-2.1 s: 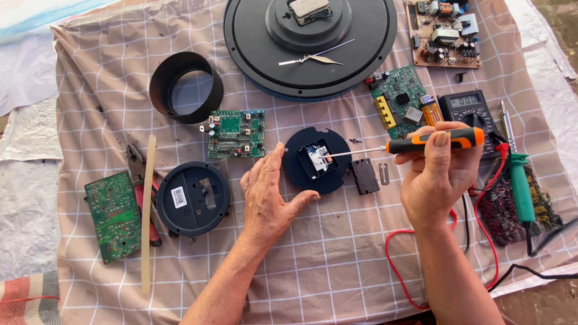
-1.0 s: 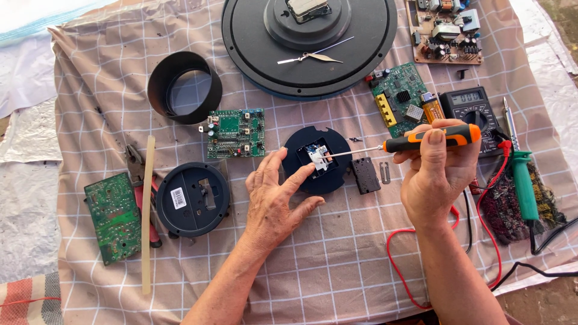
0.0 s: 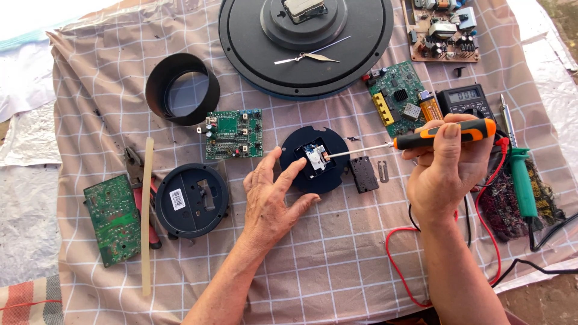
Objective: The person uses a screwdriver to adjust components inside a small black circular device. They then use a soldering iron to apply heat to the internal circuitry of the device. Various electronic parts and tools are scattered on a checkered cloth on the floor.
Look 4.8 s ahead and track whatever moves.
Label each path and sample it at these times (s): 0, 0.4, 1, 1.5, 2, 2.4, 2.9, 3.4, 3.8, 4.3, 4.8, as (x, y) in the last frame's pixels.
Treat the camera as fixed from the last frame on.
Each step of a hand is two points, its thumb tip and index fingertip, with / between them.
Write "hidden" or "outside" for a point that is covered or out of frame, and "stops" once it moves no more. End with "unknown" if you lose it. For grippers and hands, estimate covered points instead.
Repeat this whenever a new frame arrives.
orange and black screwdriver: (410, 141) (409, 142) (427, 119) (399, 130) (386, 141) (397, 139) stops
right hand: (450, 126)/(452, 123) (446, 124)/(448, 123) (432, 119)/(452, 120) (374, 145)/(392, 136) (369, 153)/(375, 153) (357, 188)/(358, 156) (377, 170)/(373, 164) (382, 176)/(371, 159) (370, 163)/(365, 152) (367, 159)/(364, 145) (347, 190)/(350, 152)

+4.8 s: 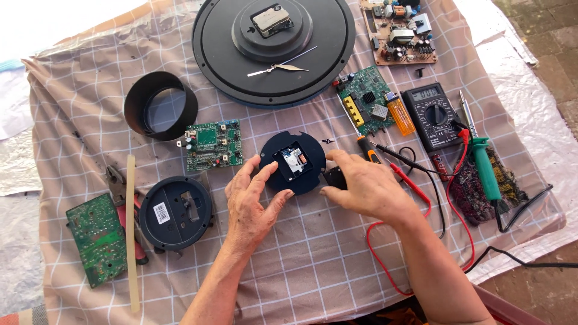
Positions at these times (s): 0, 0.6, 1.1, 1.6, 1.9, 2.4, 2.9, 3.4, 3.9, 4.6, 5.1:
small black rectangular plastic cover: (335, 178) (338, 147) (336, 143) (334, 142) (332, 142) (333, 142) (333, 151) (331, 161) (334, 171) stops
left hand: (291, 192)/(274, 165) (282, 187)/(266, 169) (303, 195)/(278, 153) (301, 183)/(276, 144) (299, 184)/(273, 147) (299, 183)/(274, 146) (298, 180)/(273, 143) (299, 181)/(275, 144) (299, 184)/(274, 147) (296, 181)/(274, 149) (294, 181)/(273, 150)
right hand: (326, 192)/(326, 156) (322, 159)/(335, 130) (319, 151)/(335, 123) (321, 154)/(339, 122) (323, 153)/(338, 123) (323, 153)/(338, 124) (325, 157)/(335, 133) (318, 167)/(328, 145) (333, 146)/(343, 134) (365, 121)/(368, 118) (369, 117)/(374, 115)

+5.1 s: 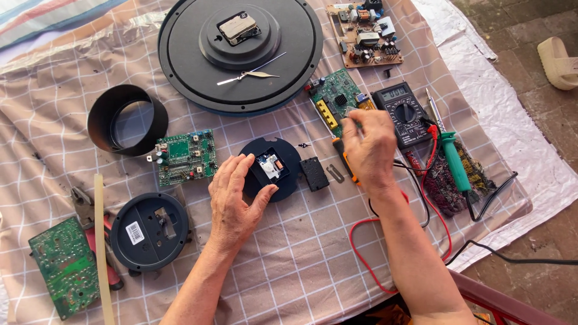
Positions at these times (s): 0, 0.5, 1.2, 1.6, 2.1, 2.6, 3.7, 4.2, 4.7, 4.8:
orange and black screwdriver: (340, 146) (340, 146) (339, 147) (300, 168) (257, 176) (273, 172) (375, 106) stops
left hand: (275, 187)/(251, 157) (276, 186)/(251, 157) (274, 186)/(251, 158) (263, 196)/(249, 167) (210, 176)/(222, 175) (228, 180)/(239, 181) (218, 173)/(232, 175) stops
right hand: (345, 118)/(350, 116) (347, 118)/(347, 119) (333, 153)/(344, 147) (303, 178)/(298, 165) (292, 193)/(287, 164) (305, 183)/(302, 154) (393, 105)/(403, 100) stops

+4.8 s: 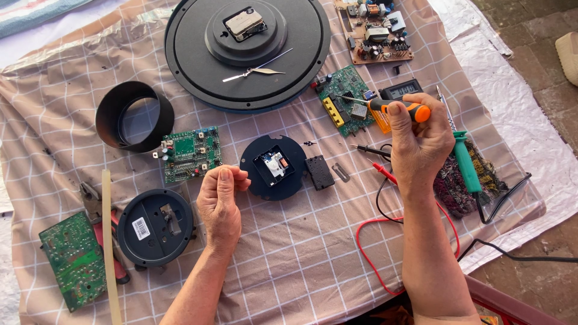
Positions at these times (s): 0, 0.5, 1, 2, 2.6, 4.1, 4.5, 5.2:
orange and black screwdriver: (381, 105) (380, 106) (373, 99) (366, 102) (365, 102) (360, 104) (353, 107) (351, 109)
left hand: (224, 170)/(237, 171) (224, 169)/(238, 170) (224, 170)/(238, 170) (227, 170)/(239, 171) (226, 170)/(239, 170) (241, 172)/(246, 170) (247, 174)/(249, 171) (247, 174)/(250, 171)
right hand: (398, 103)/(412, 97) (396, 104)/(410, 98) (387, 107)/(403, 98) (377, 111)/(394, 98) (371, 110)/(389, 97) (370, 112)/(386, 101) (355, 118)/(371, 107) (349, 119)/(366, 108)

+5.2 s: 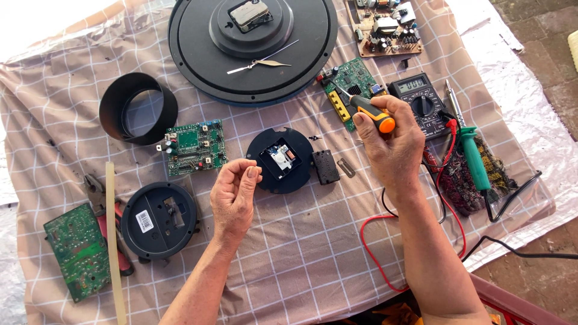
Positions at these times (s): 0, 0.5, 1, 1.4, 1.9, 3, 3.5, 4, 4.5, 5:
orange and black screwdriver: (359, 102) (359, 103) (369, 102) (369, 126) (367, 132) (361, 134) (362, 132) (391, 99) (386, 99) (381, 98)
right hand: (357, 113)/(376, 101) (357, 113)/(374, 101) (397, 101)/(391, 101) (419, 99)/(393, 110) (411, 102)/(388, 115) (404, 102)/(383, 116) (410, 99)/(384, 113) (445, 94)/(424, 97) (421, 95)/(417, 98) (409, 95)/(409, 93)

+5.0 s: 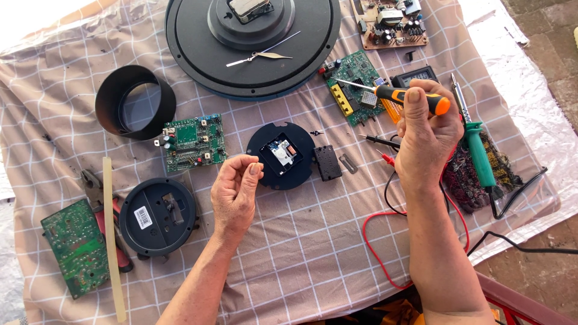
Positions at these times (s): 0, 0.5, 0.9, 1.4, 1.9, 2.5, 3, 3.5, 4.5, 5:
orange and black screwdriver: (387, 92) (381, 89) (375, 89) (370, 91) (368, 94) (373, 93) (361, 118) (358, 119) (353, 117) (352, 116)
right hand: (415, 88)/(416, 86) (401, 93)/(409, 87) (391, 93)/(400, 85) (382, 95)/(390, 88) (378, 96)/(389, 88) (399, 94)/(399, 91) (405, 95)/(388, 102) (398, 95)/(383, 103) (390, 94)/(378, 103) (390, 93)/(377, 103)

